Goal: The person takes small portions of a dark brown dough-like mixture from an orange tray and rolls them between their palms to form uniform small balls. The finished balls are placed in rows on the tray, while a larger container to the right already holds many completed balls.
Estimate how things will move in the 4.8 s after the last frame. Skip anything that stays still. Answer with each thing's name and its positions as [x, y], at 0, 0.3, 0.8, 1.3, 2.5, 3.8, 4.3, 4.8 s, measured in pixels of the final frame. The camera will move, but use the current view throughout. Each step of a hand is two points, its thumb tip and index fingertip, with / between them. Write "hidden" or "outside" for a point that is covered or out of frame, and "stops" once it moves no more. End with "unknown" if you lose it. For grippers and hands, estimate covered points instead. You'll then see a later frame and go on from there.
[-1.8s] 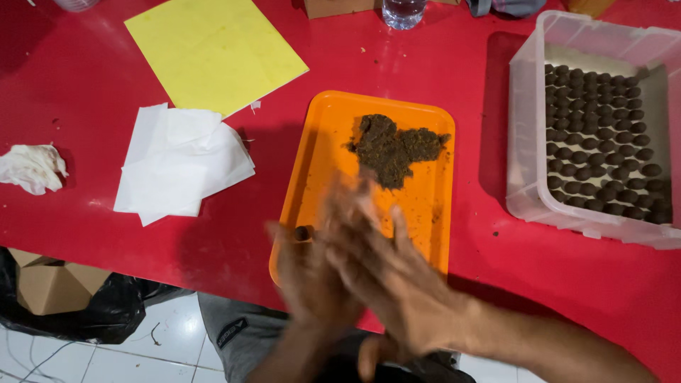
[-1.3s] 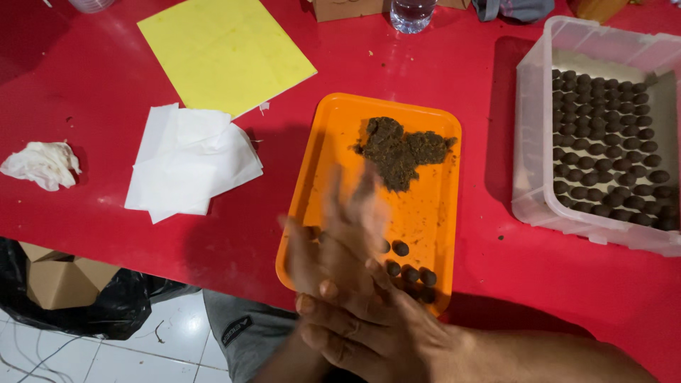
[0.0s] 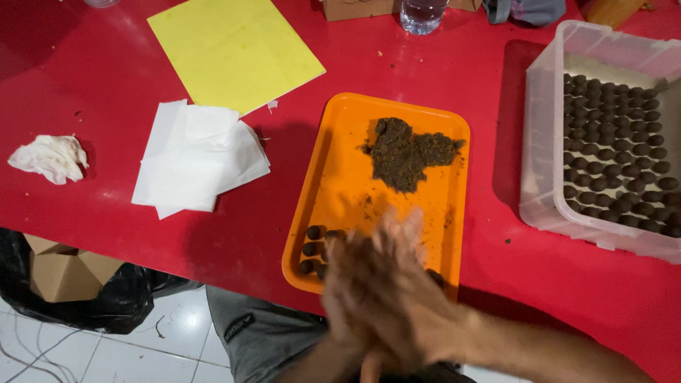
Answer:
small dark brown dough ball: hidden hidden hidden hidden [338, 256] [384, 256] [382, 243] [383, 248]
left hand: [296, 224]/[354, 197] [283, 224]/[356, 174] [290, 230]/[343, 211] [252, 231]/[322, 159] [283, 216]/[354, 186] [373, 234]/[399, 191] [384, 253]/[382, 185] [382, 253]/[385, 191]
right hand: [330, 315]/[352, 223] [336, 294]/[358, 229] [352, 375]/[342, 276] [340, 370]/[319, 297] [444, 187]/[436, 169] [398, 265]/[398, 242] [411, 250]/[410, 219] [408, 253]/[406, 227]

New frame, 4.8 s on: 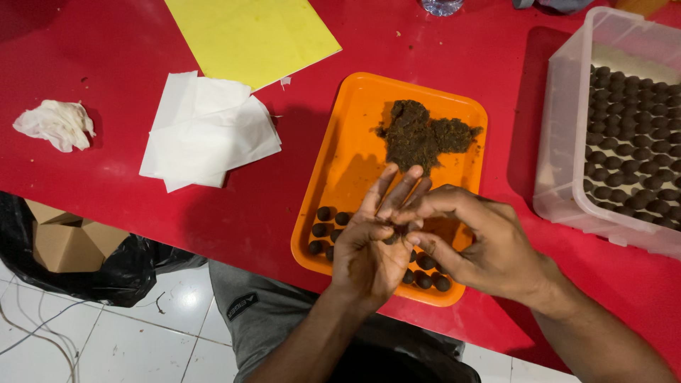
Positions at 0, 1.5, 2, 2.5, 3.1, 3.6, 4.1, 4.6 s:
left hand: [390, 238]/[396, 176] [330, 204]/[397, 162] [332, 209]/[391, 159] [304, 197]/[372, 154] [340, 212]/[379, 175] [304, 206]/[365, 163] [313, 217]/[355, 174] [276, 199]/[356, 151]
right hand: [417, 239]/[418, 212] [387, 372]/[343, 263] [377, 344]/[355, 251] [377, 368]/[361, 247] [380, 357]/[367, 232] [376, 362]/[352, 262] [371, 363]/[341, 267] [370, 365]/[359, 254]

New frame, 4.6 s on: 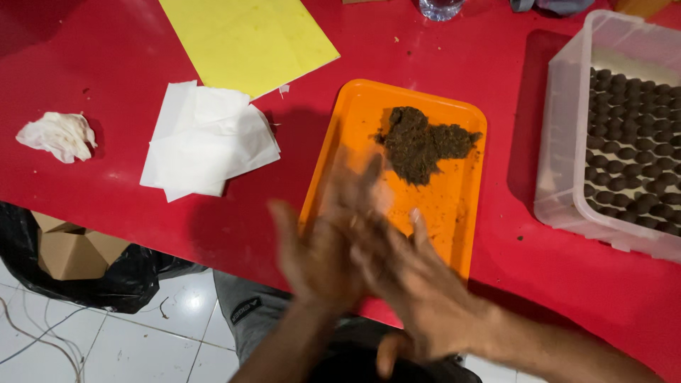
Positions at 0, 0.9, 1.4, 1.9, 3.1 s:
left hand: [275, 208]/[354, 160] [316, 212]/[388, 178] [329, 201]/[419, 160] [265, 203]/[333, 140] [283, 207]/[349, 152]
right hand: [371, 374]/[359, 261] [376, 341]/[350, 294] [383, 372]/[383, 257] [372, 374]/[357, 276] outside/[342, 289]

